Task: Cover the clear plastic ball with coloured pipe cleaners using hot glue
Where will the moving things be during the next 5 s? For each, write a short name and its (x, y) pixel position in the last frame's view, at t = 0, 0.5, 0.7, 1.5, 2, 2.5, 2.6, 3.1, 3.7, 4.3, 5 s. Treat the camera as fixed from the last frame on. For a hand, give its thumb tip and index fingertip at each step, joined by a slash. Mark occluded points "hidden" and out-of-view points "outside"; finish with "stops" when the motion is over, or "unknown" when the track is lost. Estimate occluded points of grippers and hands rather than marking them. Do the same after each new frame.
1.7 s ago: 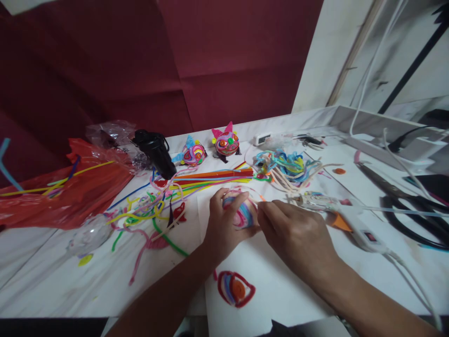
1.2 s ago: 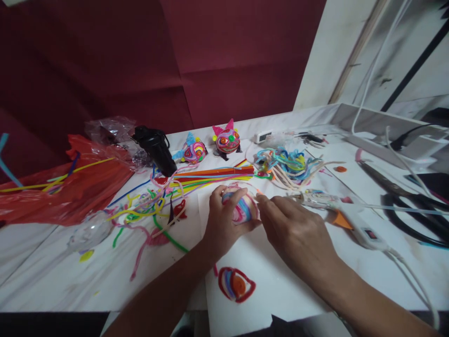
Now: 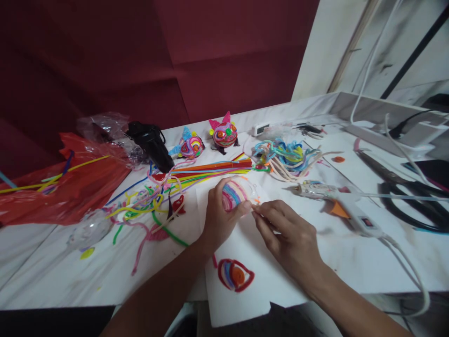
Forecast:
clear plastic ball with striped pipe cleaner covering: (236, 195) (235, 194) (235, 195) (234, 196) (233, 199) (234, 198) (235, 197) (236, 203) (238, 204) (240, 204) (245, 206)
cream pipe cleaner: (257, 212) (315, 225) (315, 227) (244, 214) (242, 215) (243, 214) (244, 213) (251, 220) (253, 220) (256, 218) (265, 212)
left hand: (247, 202)/(230, 180) (244, 199)/(229, 181) (243, 199)/(228, 181) (235, 194)/(225, 181) (235, 194)/(225, 183) (236, 194)/(215, 179) (238, 194)/(213, 179) (222, 184)/(211, 180) (230, 187)/(214, 181) (236, 191)/(220, 179) (257, 235)/(251, 191)
right hand: (259, 215)/(252, 212) (255, 218)/(248, 211) (254, 221)/(246, 211) (250, 217)/(248, 214) (239, 215)/(245, 208) (238, 217)/(249, 216) (240, 216)/(250, 215) (246, 222)/(251, 218) (249, 221)/(253, 220) (250, 223)/(254, 216) (256, 213)/(260, 206)

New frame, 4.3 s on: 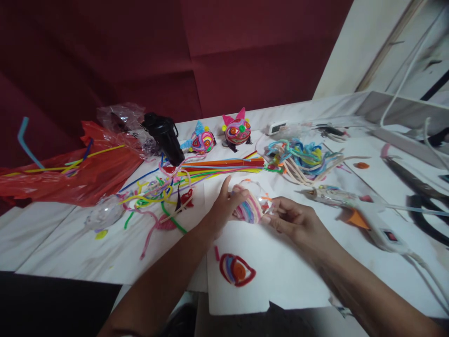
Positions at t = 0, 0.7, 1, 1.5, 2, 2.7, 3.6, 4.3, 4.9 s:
clear plastic ball with striped pipe cleaner covering: (250, 202) (255, 205) (256, 202) (257, 201) (256, 199) (260, 201) (262, 203) (265, 219) (255, 212)
cream pipe cleaner: (267, 218) (277, 212) (285, 216) (283, 215) (280, 205) (282, 206) (282, 206) (276, 207) (274, 202)
left hand: (247, 189)/(230, 175) (265, 235)/(263, 190) (266, 229)/(260, 187) (267, 224)/(257, 183) (267, 234)/(242, 169) (267, 230)/(262, 180) (274, 232)/(255, 180) (257, 198)/(260, 189) (252, 195)/(250, 183)
right hand: (260, 221)/(264, 215) (268, 212)/(271, 205) (271, 211)/(271, 202) (267, 205)/(273, 207) (277, 205)/(279, 206) (276, 202)/(276, 204) (276, 203)/(278, 209) (276, 213)/(277, 217) (270, 208)/(272, 201)

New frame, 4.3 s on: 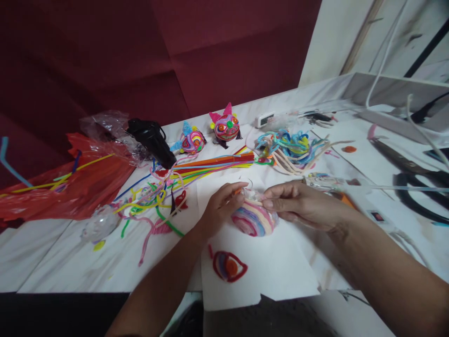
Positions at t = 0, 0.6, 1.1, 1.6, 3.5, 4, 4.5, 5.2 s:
clear plastic ball with striped pipe cleaner covering: (253, 214) (244, 209) (244, 211) (246, 209) (240, 196) stops
white hot glue gun with orange trigger: (349, 190) (349, 190) (349, 190) (349, 190) hidden (334, 216) (317, 223) (315, 223)
cream pipe cleaner: (262, 202) (261, 198) (257, 196) (257, 191) (242, 167) (243, 165) stops
left hand: (245, 195)/(248, 185) (239, 192)/(239, 179) (238, 201)/(238, 196) (238, 198)/(235, 198) (232, 188)/(231, 189) (236, 191)/(233, 192) stops
right hand: (261, 208)/(265, 211) (256, 204)/(260, 196) (255, 202)/(261, 197) (261, 189)/(262, 189) unknown

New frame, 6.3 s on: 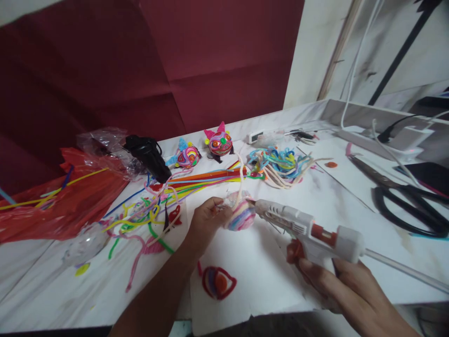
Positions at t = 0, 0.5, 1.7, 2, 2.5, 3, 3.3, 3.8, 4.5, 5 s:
clear plastic ball with striped pipe cleaner covering: (239, 212) (240, 211) (242, 210) (242, 210) (243, 211) (242, 209) (241, 209) (246, 218) (247, 220) (244, 216)
white hot glue gun with orange trigger: (311, 233) (316, 232) (324, 236) (326, 236) (331, 238) (362, 223) (341, 214) (318, 215) (344, 244) (344, 244)
cream pipe cleaner: (241, 179) (241, 176) (242, 171) (240, 171) (239, 172) (234, 174) (233, 175) (243, 182) (256, 201) (260, 200)
left hand: (232, 208)/(229, 209) (231, 209)/(228, 210) (226, 211)/(223, 206) (227, 211)/(221, 207) (226, 209)/(220, 206) (224, 209)/(220, 203) (222, 208)/(220, 202) (230, 216)/(226, 212) (233, 218)/(231, 215) (226, 212)/(224, 210)
right hand: (301, 259)/(293, 263) (307, 256)/(296, 263) (318, 265)/(304, 258) (323, 266)/(305, 259) (325, 266)/(311, 270) (346, 246)/(360, 277) (330, 226)/(345, 242) (330, 204)/(322, 202) (268, 199)/(267, 201) (265, 203)/(268, 205)

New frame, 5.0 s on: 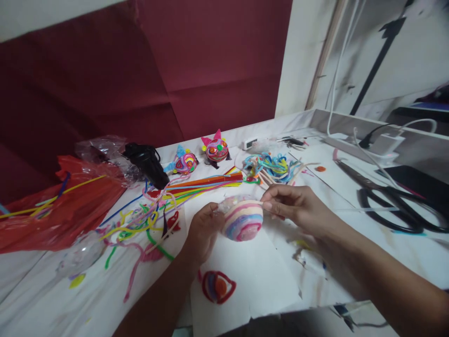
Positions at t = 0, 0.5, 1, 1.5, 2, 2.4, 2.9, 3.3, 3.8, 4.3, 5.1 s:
clear plastic ball with striped pipe cleaner covering: (241, 218) (240, 220) (237, 221) (237, 221) (245, 237) (240, 232) (239, 231) (239, 231) (240, 232) (239, 232) (238, 226)
cream pipe cleaner: (256, 203) (258, 205) (257, 211) (258, 214) (247, 232) (247, 229) (248, 226) (249, 226) (250, 222) (254, 212) (243, 212)
left hand: (225, 215)/(223, 214) (219, 212)/(219, 208) (213, 208)/(222, 202) (213, 210)/(221, 201) (240, 226)/(236, 225) (237, 221)/(227, 226) (236, 219)/(227, 224) (237, 218)/(229, 223) (237, 219)/(227, 223) (234, 217)/(223, 224) (231, 213)/(220, 221)
right hand: (261, 205)/(264, 208) (263, 211)/(262, 204) (262, 216)/(256, 216) (261, 214)/(266, 220) (239, 237)/(253, 233) (246, 225)/(247, 219) (247, 223)/(253, 221) (246, 227)/(257, 219) (249, 229)/(255, 217) (255, 218)/(263, 207) (322, 235)/(330, 229)

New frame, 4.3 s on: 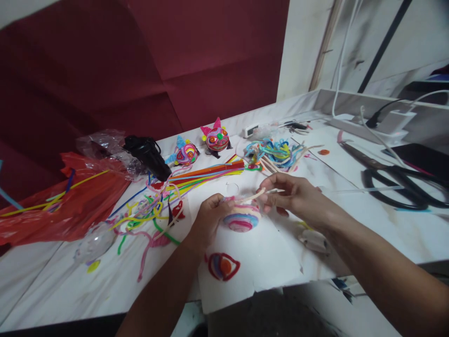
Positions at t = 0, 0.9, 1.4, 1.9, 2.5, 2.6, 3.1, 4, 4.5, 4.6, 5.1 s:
white hot glue gun with orange trigger: (332, 217) (332, 217) (337, 193) (322, 203) (299, 218) (298, 218) (296, 219) (297, 219) (304, 218) (305, 218) (312, 216)
cream pipe cleaner: (255, 196) (244, 197) (240, 196) (238, 198) (236, 202) (236, 203) (235, 204) (235, 204) (237, 203) stops
left hand: (235, 201)/(225, 209) (233, 198)/(222, 207) stops
right hand: (256, 201)/(264, 190) (323, 215)/(331, 210) (350, 224)/(345, 211) unknown

